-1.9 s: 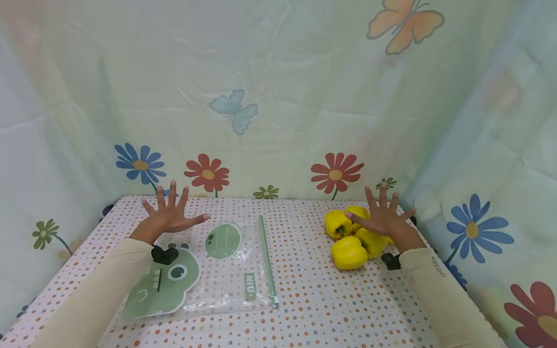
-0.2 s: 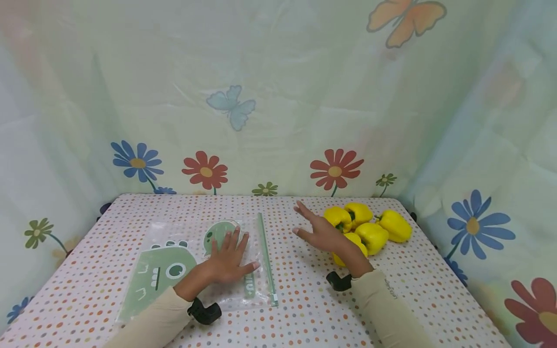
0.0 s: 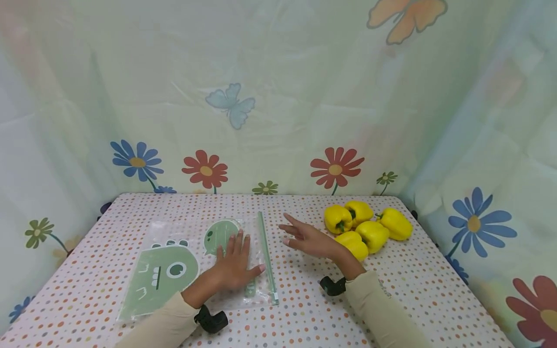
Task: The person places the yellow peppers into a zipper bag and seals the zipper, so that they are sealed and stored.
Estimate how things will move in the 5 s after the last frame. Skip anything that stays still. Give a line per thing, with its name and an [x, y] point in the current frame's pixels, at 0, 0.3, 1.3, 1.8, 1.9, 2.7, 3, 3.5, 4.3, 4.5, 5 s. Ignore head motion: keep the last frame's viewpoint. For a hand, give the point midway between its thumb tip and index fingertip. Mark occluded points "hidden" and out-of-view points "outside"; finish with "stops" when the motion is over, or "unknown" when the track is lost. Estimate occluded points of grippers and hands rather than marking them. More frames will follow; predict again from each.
clear zipper bag with green dinosaur print: [202, 263] [202, 263] [205, 259] [205, 261] [204, 261] [212, 238] [213, 234] [211, 225] [234, 221] [235, 219] [243, 216]
left hand: [268, 250] [271, 255] [275, 261] [272, 264] [272, 263] [259, 253] [252, 244] [245, 232] [239, 218] [237, 216] [239, 214]
right hand: [296, 226] [285, 241] [277, 244] [278, 244] [279, 242] [282, 240] [286, 235] [293, 223] [325, 222] [341, 221] [360, 227]

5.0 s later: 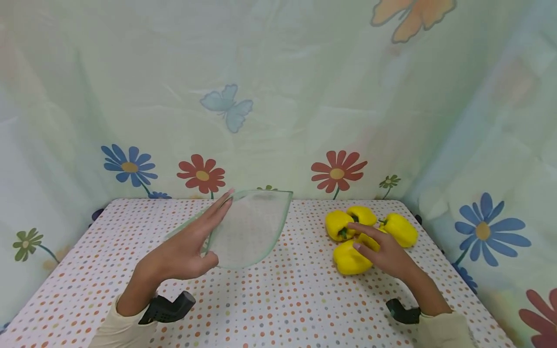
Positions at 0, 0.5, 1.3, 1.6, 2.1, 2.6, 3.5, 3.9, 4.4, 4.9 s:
clear zipper bag with green dinosaur print: [238, 228] [234, 225] [238, 229] [239, 229] [240, 231] [245, 235] [249, 240] [249, 240] [249, 243] [246, 239]
yellow bell pepper: [352, 258] [352, 258] [348, 259] [347, 260] [340, 255] [331, 238] [289, 245] [278, 243] [273, 244] [269, 243]
left hand: [235, 224] [229, 223] [235, 226] [236, 226] [240, 225] [248, 232] [260, 239] [259, 239] [263, 242] [258, 239]
right hand: [363, 235] [360, 247] [360, 253] [359, 253] [354, 248] [348, 233] [306, 239] [293, 238] [287, 238] [283, 237]

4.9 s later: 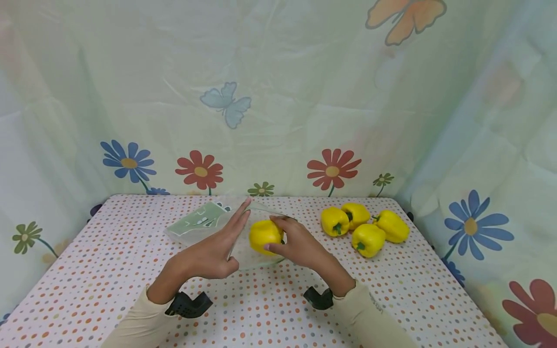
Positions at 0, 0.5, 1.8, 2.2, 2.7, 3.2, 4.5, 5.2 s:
yellow bell pepper: [266, 237] [266, 239] [246, 224] stops
yellow bell pepper: [335, 221] [335, 221] [335, 221] [335, 221] [335, 221] [335, 221] [329, 219] [320, 213]
left hand: [256, 233] [257, 234] [246, 226] [246, 226] [247, 227] [246, 226] stops
right hand: [280, 232] [279, 232] [299, 230] [312, 222] [333, 215] [346, 210] [341, 215] [337, 209]

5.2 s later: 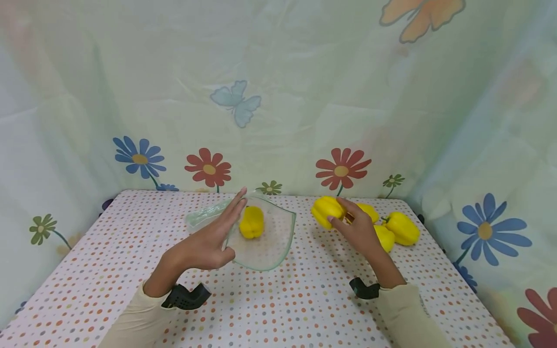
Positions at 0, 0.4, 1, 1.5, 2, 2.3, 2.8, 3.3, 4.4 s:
yellow bell pepper: [328, 213] [327, 213] [307, 222] [278, 238] [260, 244] [264, 244] [269, 244] [259, 237] [247, 244]
right hand: [346, 209] [347, 208] [330, 217] [299, 234] [277, 241] [279, 240] [279, 240] [282, 239] [340, 233]

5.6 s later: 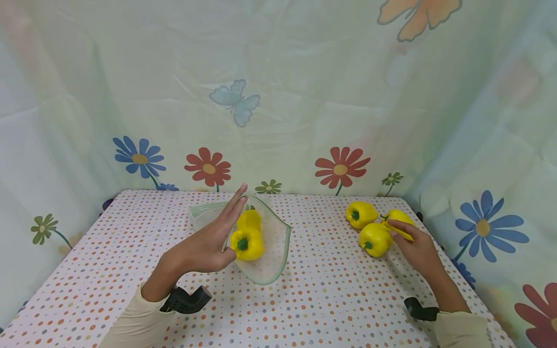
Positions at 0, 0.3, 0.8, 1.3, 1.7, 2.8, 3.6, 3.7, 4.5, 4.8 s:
yellow bell pepper: [376, 240] [376, 240] [375, 238] [375, 238] [364, 231] [324, 228] [290, 246] [284, 248] [261, 245] [260, 242]
right hand: [402, 226] [396, 229] [390, 234] [388, 233] [381, 225] [345, 225] [309, 241] [303, 243] [282, 240] [280, 234]

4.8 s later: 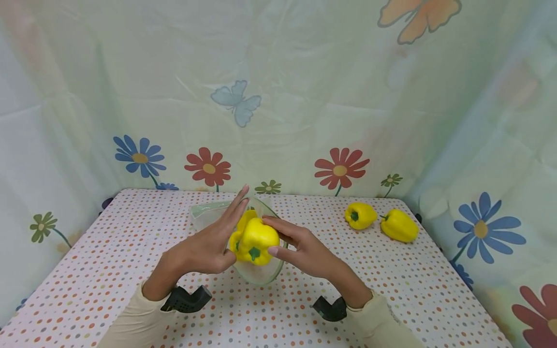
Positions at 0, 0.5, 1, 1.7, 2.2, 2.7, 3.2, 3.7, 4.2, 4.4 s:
right hand: [278, 234] [276, 230] [268, 225] [280, 222] [294, 223] [313, 212] [321, 212] [347, 201] [375, 200] [378, 201]

